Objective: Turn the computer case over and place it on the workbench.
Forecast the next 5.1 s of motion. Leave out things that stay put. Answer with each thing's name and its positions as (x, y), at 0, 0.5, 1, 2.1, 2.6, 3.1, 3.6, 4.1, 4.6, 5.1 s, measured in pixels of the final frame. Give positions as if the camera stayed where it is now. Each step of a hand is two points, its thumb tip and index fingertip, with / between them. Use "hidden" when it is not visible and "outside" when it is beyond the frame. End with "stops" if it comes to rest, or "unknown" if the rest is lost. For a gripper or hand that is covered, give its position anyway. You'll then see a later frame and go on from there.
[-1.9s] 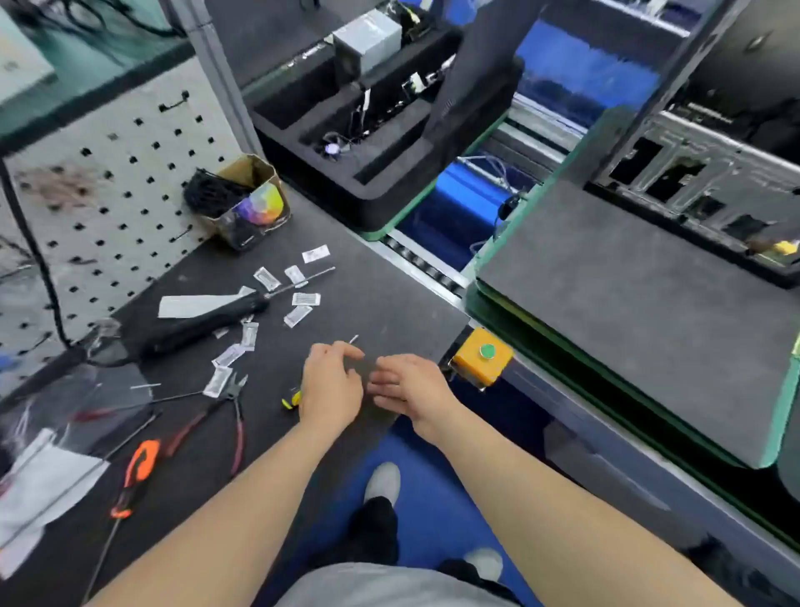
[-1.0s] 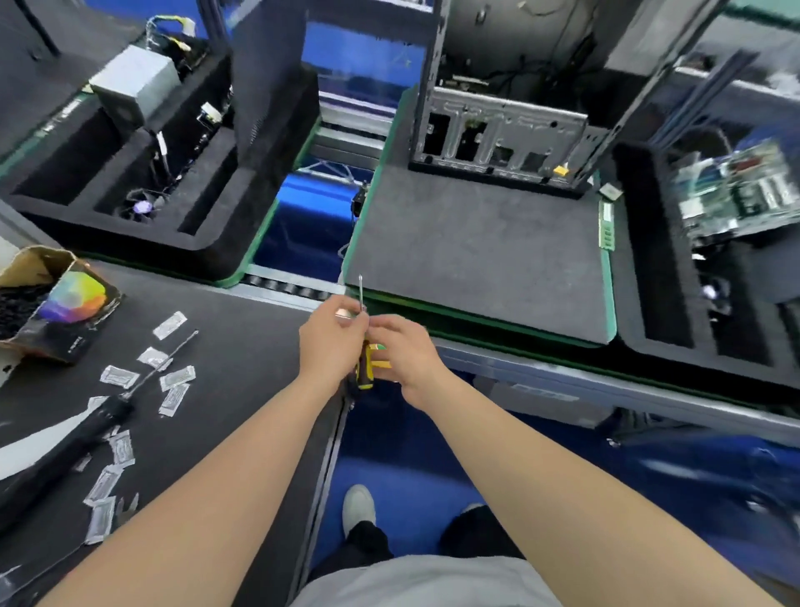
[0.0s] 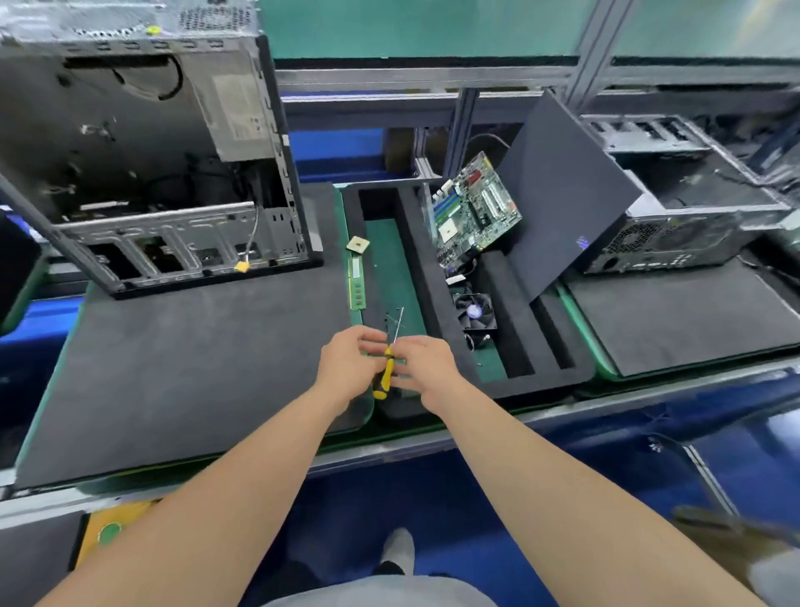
open computer case: (162, 150) (162, 150) (162, 150) (155, 144) (162, 142) (155, 163) (144, 197) (149, 220) (167, 234) (184, 285)
left hand: (386, 360)/(387, 338) (364, 361)/(370, 343) (351, 353)/(359, 336) (42, 193)/outside (43, 222)/(5, 190) (28, 239)/outside outside outside (17, 229)/(3, 202) (62, 262)/(54, 251)
right hand: (390, 353)/(391, 348) (371, 352)/(382, 349) (375, 338)/(391, 341) (270, 180)/(302, 164) (297, 195)/(315, 151) (293, 207)/(310, 167) (293, 205)/(327, 149) (291, 199)/(310, 156) (290, 202)/(302, 188) (292, 243)/(302, 233)

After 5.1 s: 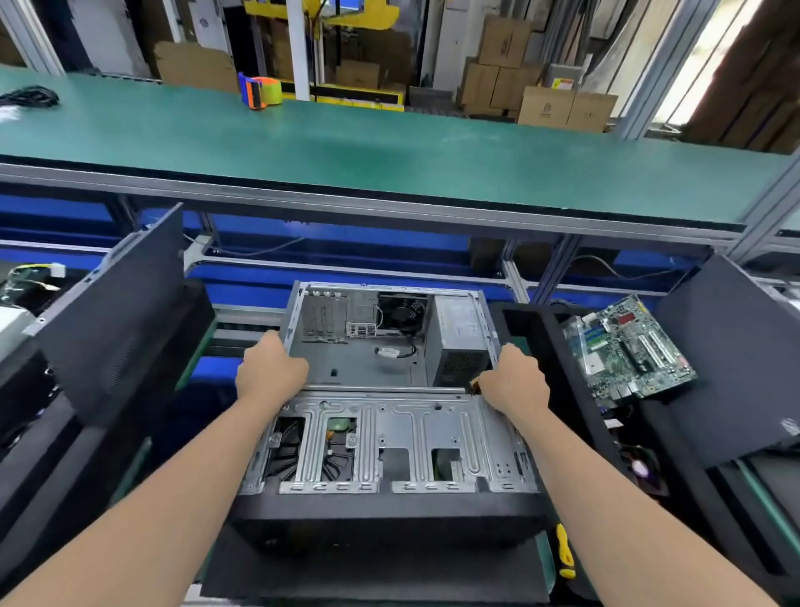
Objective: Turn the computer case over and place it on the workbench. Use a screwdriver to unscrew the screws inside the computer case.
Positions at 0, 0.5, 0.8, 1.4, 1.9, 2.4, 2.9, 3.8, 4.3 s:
yellow and black screwdriver: (562, 538) (562, 538) (562, 538) (562, 538) (562, 538) (562, 538) (565, 529) (644, 415) (516, 347)
open computer case: (390, 403) (390, 406) (392, 401) (398, 379) (398, 388) stops
left hand: (293, 363)/(286, 350) (379, 372)/(349, 399) (386, 366)/(351, 393) (395, 344)/(364, 372) (438, 360)/(434, 360) (598, 476)/(619, 489) (547, 543)/(562, 518) (603, 452)/(665, 424) (427, 391)/(478, 346)
right hand: (490, 376)/(501, 369) (399, 371)/(417, 402) (409, 362)/(424, 393) (419, 347)/(429, 368) (456, 375)/(452, 359) (587, 458)/(591, 451) (579, 528)/(577, 516) (636, 421)/(632, 415) (499, 345)/(517, 333)

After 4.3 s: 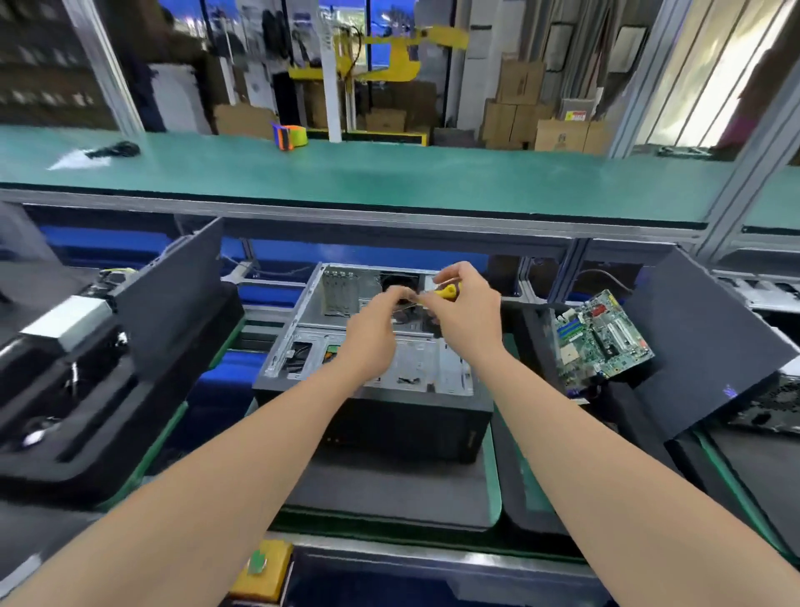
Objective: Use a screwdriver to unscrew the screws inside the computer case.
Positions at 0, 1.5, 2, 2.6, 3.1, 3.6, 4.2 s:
yellow and black screwdriver: (438, 294) (324, 282) (326, 286) (313, 275) (325, 275) stops
left hand: (375, 329)/(413, 297) (317, 329)/(349, 306) (325, 319)/(348, 316) (347, 330)/(334, 338) (349, 330)/(328, 338) (350, 326)/(333, 336) (356, 326)/(334, 336)
right hand: (424, 291)/(437, 283) (336, 287)/(336, 268) (343, 280)/(334, 272) (324, 257)/(330, 278) (318, 261)/(331, 272) (357, 258)/(339, 270) (329, 266)/(350, 278)

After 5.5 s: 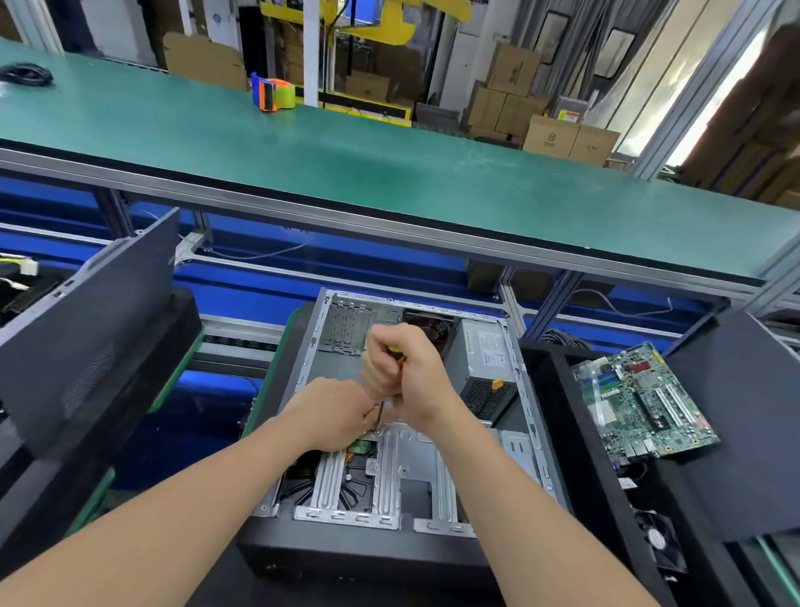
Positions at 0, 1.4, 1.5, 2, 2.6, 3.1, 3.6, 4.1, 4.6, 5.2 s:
yellow and black screwdriver: (390, 379) (375, 390) (373, 389) (389, 372) (378, 384) (377, 377) (389, 368) (381, 377) (372, 383) (389, 369)
left hand: (376, 405)/(352, 417) (360, 405)/(347, 422) (357, 403)/(345, 420) (376, 402)/(351, 417) (371, 402)/(350, 419) (370, 403)/(354, 417) (362, 414)/(351, 422) (370, 406)/(350, 416) (366, 402)/(356, 415) (366, 411)/(353, 421)
right hand: (373, 336)/(396, 369) (336, 347)/(374, 376) (332, 351)/(367, 374) (415, 314)/(379, 333) (358, 338)/(379, 369) (358, 333)/(372, 353) (413, 323)/(375, 345) (363, 325)/(382, 363) (357, 334)/(359, 356) (412, 319)/(376, 355)

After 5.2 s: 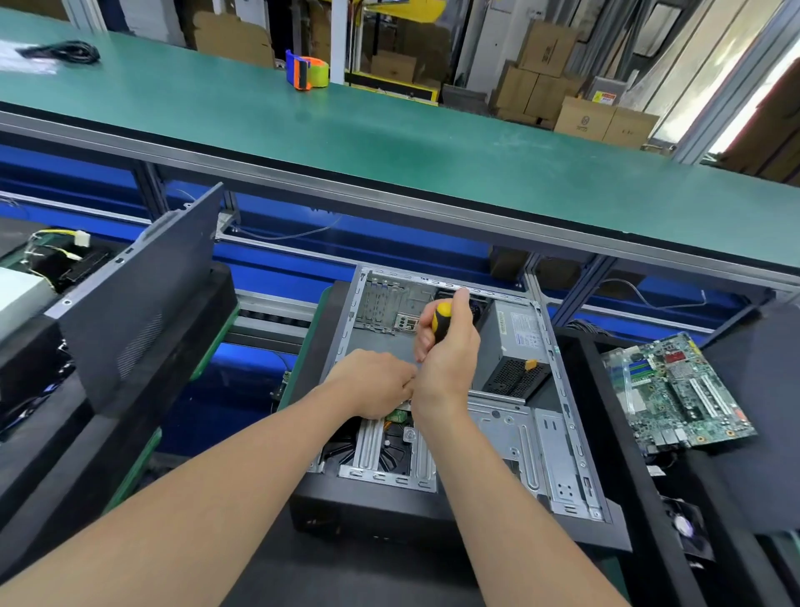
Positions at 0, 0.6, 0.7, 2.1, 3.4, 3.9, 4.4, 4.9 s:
yellow and black screwdriver: (432, 340) (424, 351) (423, 350) (427, 354) (426, 355) (437, 350) stops
left hand: (404, 383)/(391, 392) (406, 375)/(387, 389) (407, 376)/(389, 388) (405, 378)/(388, 390) (406, 377)/(389, 388) (426, 377)/(391, 388) (412, 375)/(393, 386) (418, 375)/(396, 387)
right hand: (456, 292)/(420, 326) (403, 304)/(410, 334) (403, 300)/(408, 328) (408, 309)/(419, 339) (405, 306)/(422, 334) (472, 290)/(436, 309) (441, 300)/(432, 321) (445, 294)/(444, 318)

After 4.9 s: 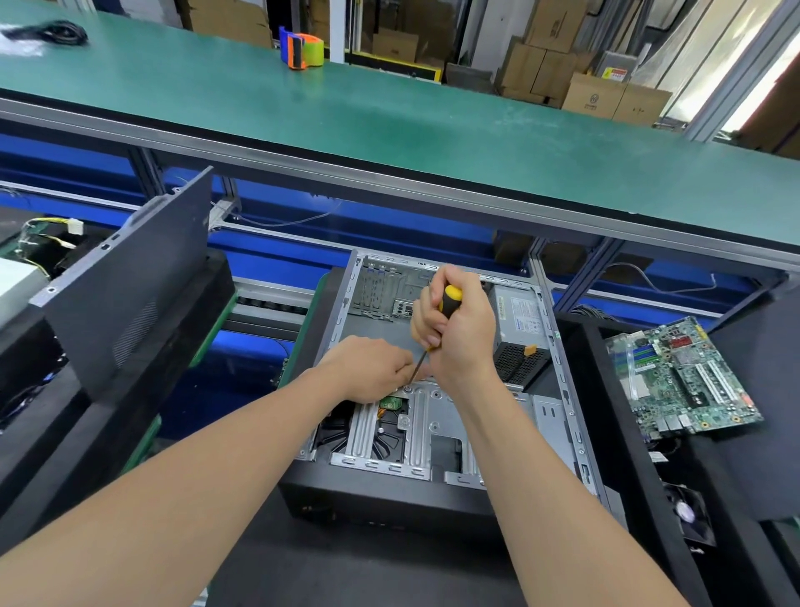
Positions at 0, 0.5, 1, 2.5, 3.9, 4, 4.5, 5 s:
yellow and black screwdriver: (432, 335) (429, 336) (419, 323) (422, 335) (427, 336) (427, 337) (427, 339) (450, 320)
left hand: (414, 362)/(392, 374) (407, 362)/(387, 374) (391, 366)/(383, 376) (403, 383)/(395, 379) (404, 383)/(395, 375) (405, 384)/(403, 376) (413, 389)/(407, 384) (418, 368)/(410, 366)
right hand: (438, 278)/(436, 303) (441, 272)/(429, 300) (439, 271)/(408, 303) (405, 287)/(424, 317) (410, 283)/(428, 313) (411, 284)/(428, 314) (413, 280)/(419, 314) (448, 256)/(442, 299)

